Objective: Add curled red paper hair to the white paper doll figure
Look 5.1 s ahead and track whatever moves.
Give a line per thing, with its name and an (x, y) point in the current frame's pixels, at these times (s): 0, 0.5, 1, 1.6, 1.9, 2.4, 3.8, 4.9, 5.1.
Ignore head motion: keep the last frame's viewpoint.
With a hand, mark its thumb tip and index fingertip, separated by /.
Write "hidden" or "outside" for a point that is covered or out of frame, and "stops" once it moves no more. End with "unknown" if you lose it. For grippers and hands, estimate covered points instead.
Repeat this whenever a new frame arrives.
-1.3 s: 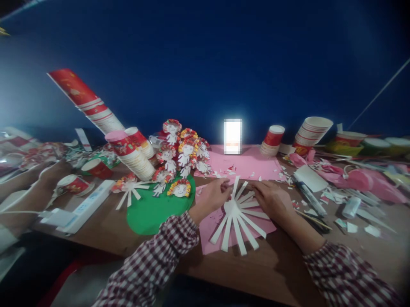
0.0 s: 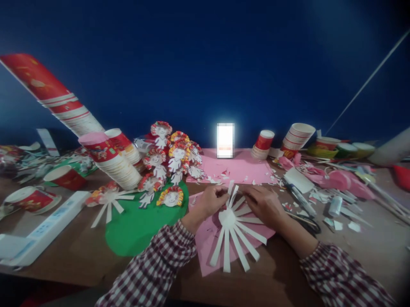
white paper cup cutout with radiating strips: (229, 220) (233, 229) (233, 229) (233, 233) (234, 235) (235, 240) stops
thin wooden stick: (286, 212) (286, 208) (284, 211) (282, 210) (283, 210) (280, 205) stops
left hand: (230, 195)/(232, 194) (231, 197)/(232, 198) (231, 197)/(232, 200) (231, 198)/(233, 201) (232, 196)/(236, 198) (232, 201)/(237, 197) (237, 198)/(238, 200) (235, 193)/(233, 208) (235, 192)/(232, 207)

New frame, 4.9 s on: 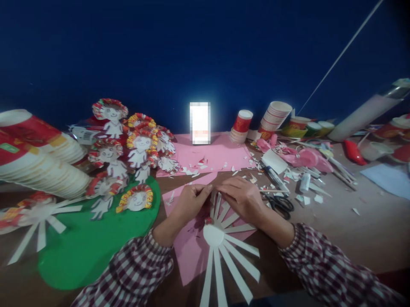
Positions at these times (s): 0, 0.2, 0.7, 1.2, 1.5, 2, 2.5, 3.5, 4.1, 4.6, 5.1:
left hand: (213, 186)/(211, 202) (213, 185)/(210, 201) (215, 188)/(212, 201) (216, 190)/(215, 199) (216, 191)/(216, 195) (216, 193)/(217, 192) (216, 194)/(218, 193) (217, 195)/(216, 200) (215, 190)/(213, 202) (215, 193)/(217, 192) (214, 195)/(214, 181)

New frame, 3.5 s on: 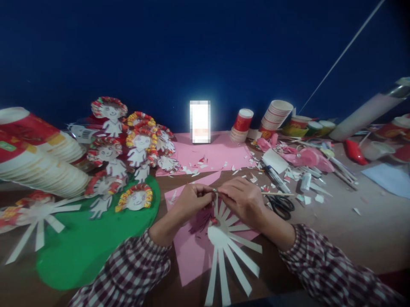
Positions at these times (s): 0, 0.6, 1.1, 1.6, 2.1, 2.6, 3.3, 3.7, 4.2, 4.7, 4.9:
white paper cup cutout with radiating strips: (219, 237) (219, 237) (217, 231) (216, 231) (217, 229) (216, 229) (217, 224) (216, 221) stops
left hand: (217, 194)/(216, 200) (215, 189)/(213, 202) (215, 193)/(217, 192) (213, 194)/(213, 181) (215, 197)/(219, 197) (216, 190)/(213, 203) (215, 195)/(218, 190) (215, 195)/(215, 186) (218, 195)/(219, 190) (215, 190)/(215, 201) (215, 190)/(216, 199)

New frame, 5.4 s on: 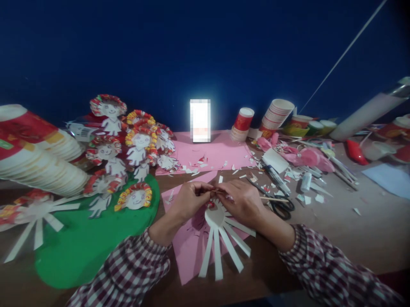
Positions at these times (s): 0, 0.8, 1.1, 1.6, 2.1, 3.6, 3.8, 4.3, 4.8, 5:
left hand: (216, 193)/(217, 191) (216, 191)/(219, 194) (215, 189)/(215, 202) (215, 191)/(217, 198) stops

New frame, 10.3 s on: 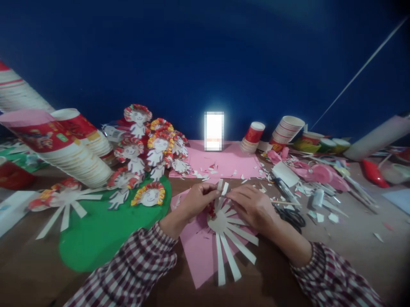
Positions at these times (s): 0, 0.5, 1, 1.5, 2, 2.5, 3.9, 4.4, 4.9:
white paper cup cutout with radiating strips: (220, 223) (219, 228) (218, 239) (219, 240) stops
left hand: (222, 193)/(223, 196) (223, 191)/(222, 196) (225, 197)/(228, 194) (226, 196)/(227, 196) (227, 196)/(229, 197) (227, 197)/(225, 203) (226, 196)/(224, 204) (227, 198)/(227, 201) (225, 199)/(223, 205)

